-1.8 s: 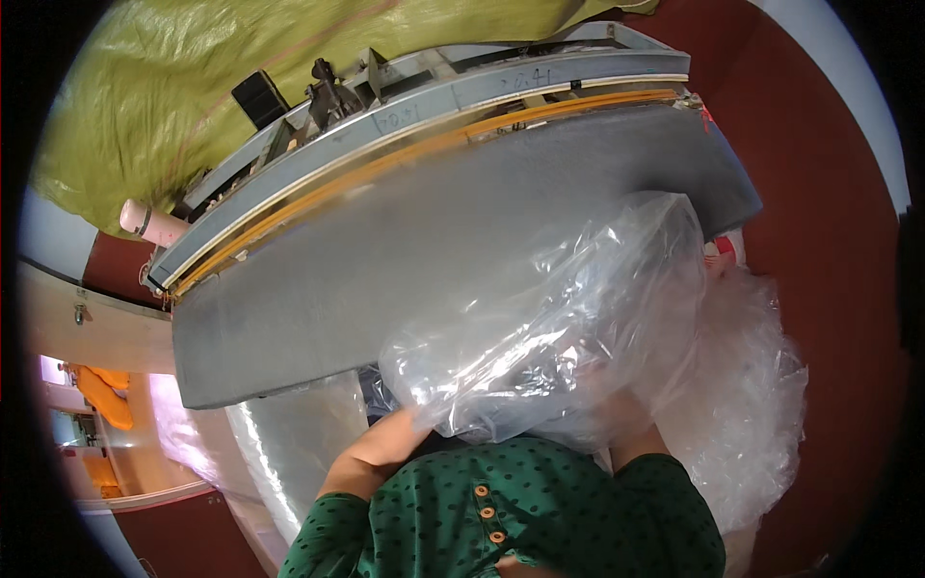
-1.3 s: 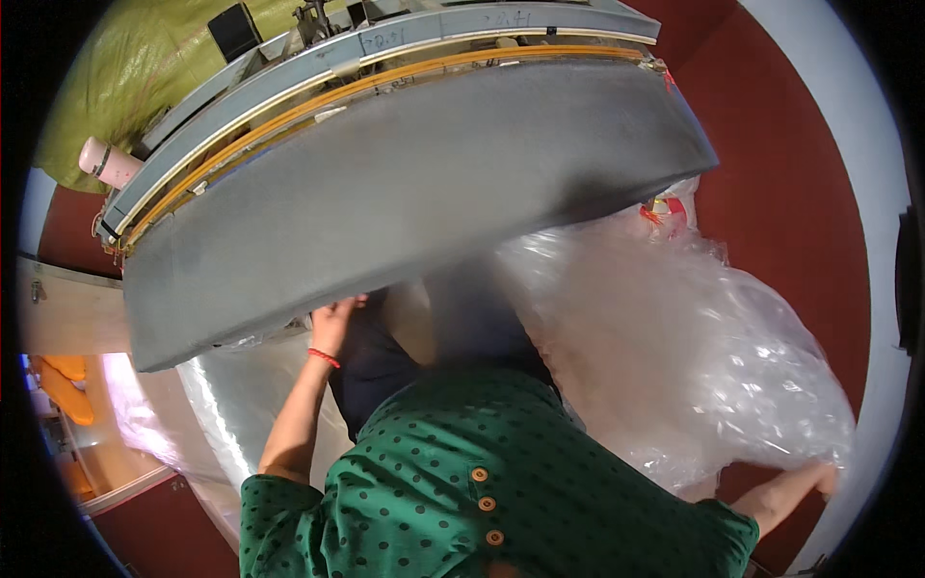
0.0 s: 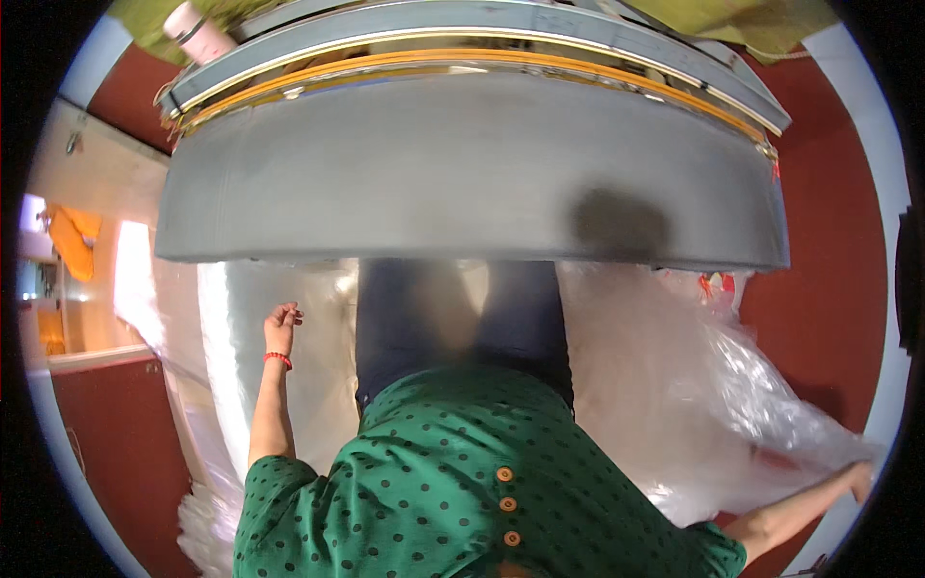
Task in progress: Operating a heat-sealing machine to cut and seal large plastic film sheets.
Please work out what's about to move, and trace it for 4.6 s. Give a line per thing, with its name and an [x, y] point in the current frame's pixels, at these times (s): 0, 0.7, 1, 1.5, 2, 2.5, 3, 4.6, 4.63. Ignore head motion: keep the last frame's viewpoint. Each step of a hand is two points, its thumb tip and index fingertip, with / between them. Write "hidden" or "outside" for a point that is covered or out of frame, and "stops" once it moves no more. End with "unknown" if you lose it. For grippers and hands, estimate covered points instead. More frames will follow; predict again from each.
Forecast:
clear plastic film sheet: [752, 419] [675, 374] stops
long clear plastic film from roll: [275, 361] [196, 389] [156, 422] [211, 402] [320, 331] [454, 326] [527, 191] [254, 333] [250, 338]
left hand: [272, 313]/[277, 307] [201, 325]/[202, 324] [276, 351]/[277, 348] [368, 354]/[352, 332] [157, 229]/[154, 220] [148, 262]/[152, 263] [202, 126]/[182, 121] [261, 516]/[264, 516] [263, 519]/[267, 518]
right hand: [817, 441]/[817, 442] [668, 285]/[666, 274] [484, 304]/[474, 288] [380, 330]/[391, 319] [574, 312]/[570, 304] [788, 276]/[788, 265] [794, 221]/[792, 222] [677, 93]/[695, 75] [671, 91]/[689, 70]

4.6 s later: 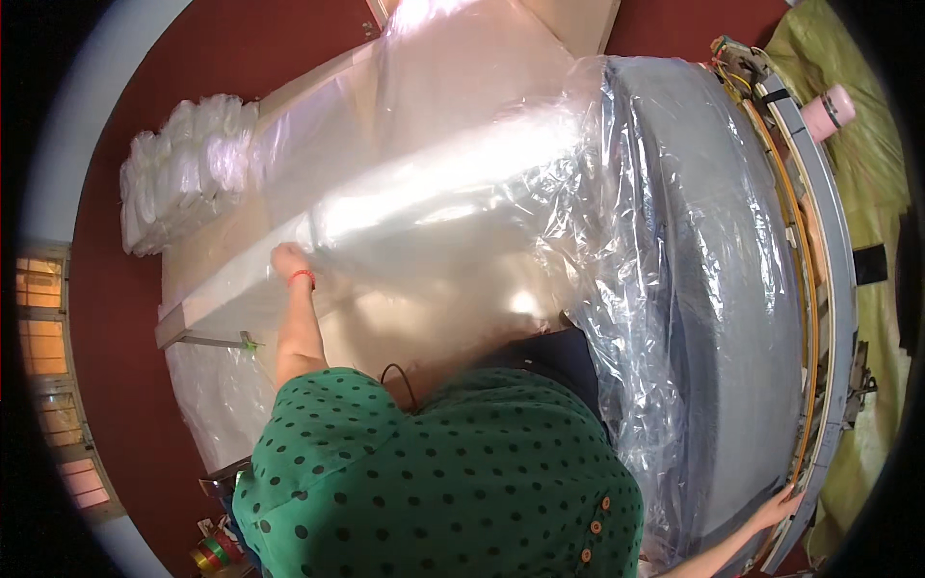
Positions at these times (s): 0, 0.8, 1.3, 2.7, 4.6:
long clear plastic film from roll: [622, 275] [731, 371] [716, 468] [718, 477] [687, 332]
left hand: [291, 244]/[292, 246] [797, 279]/[797, 276] [770, 426]/[783, 416] [775, 356]/[774, 364] [693, 160]/[703, 140]
right hand: [794, 485]/[808, 489] [713, 332]/[756, 280] outside [741, 545]/[739, 551] outside/[712, 577]

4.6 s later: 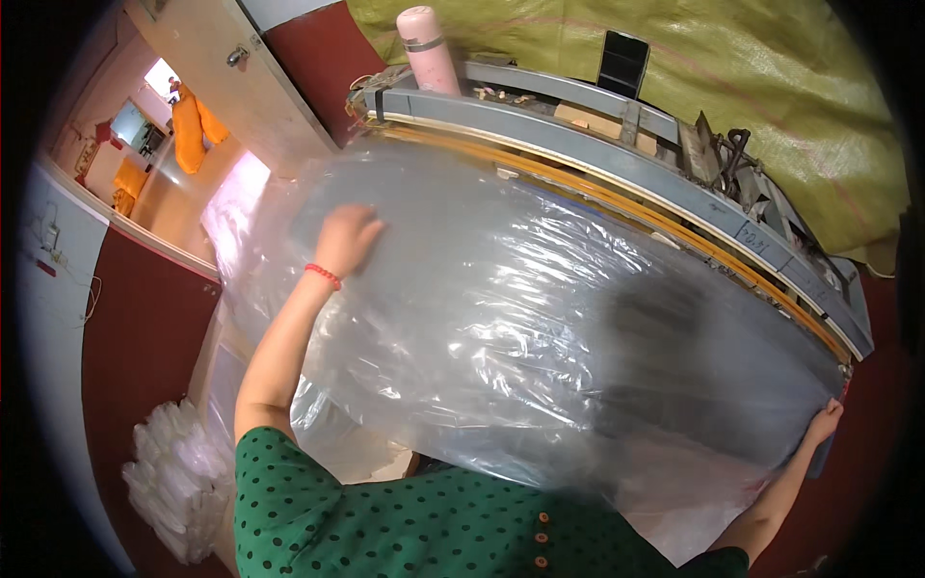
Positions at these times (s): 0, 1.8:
long clear plastic film from roll: [520, 332] [627, 355]
left hand: [378, 232]/[377, 207] [411, 132]/[417, 137]
right hand: [833, 405]/[832, 405] [849, 422]/[849, 420]

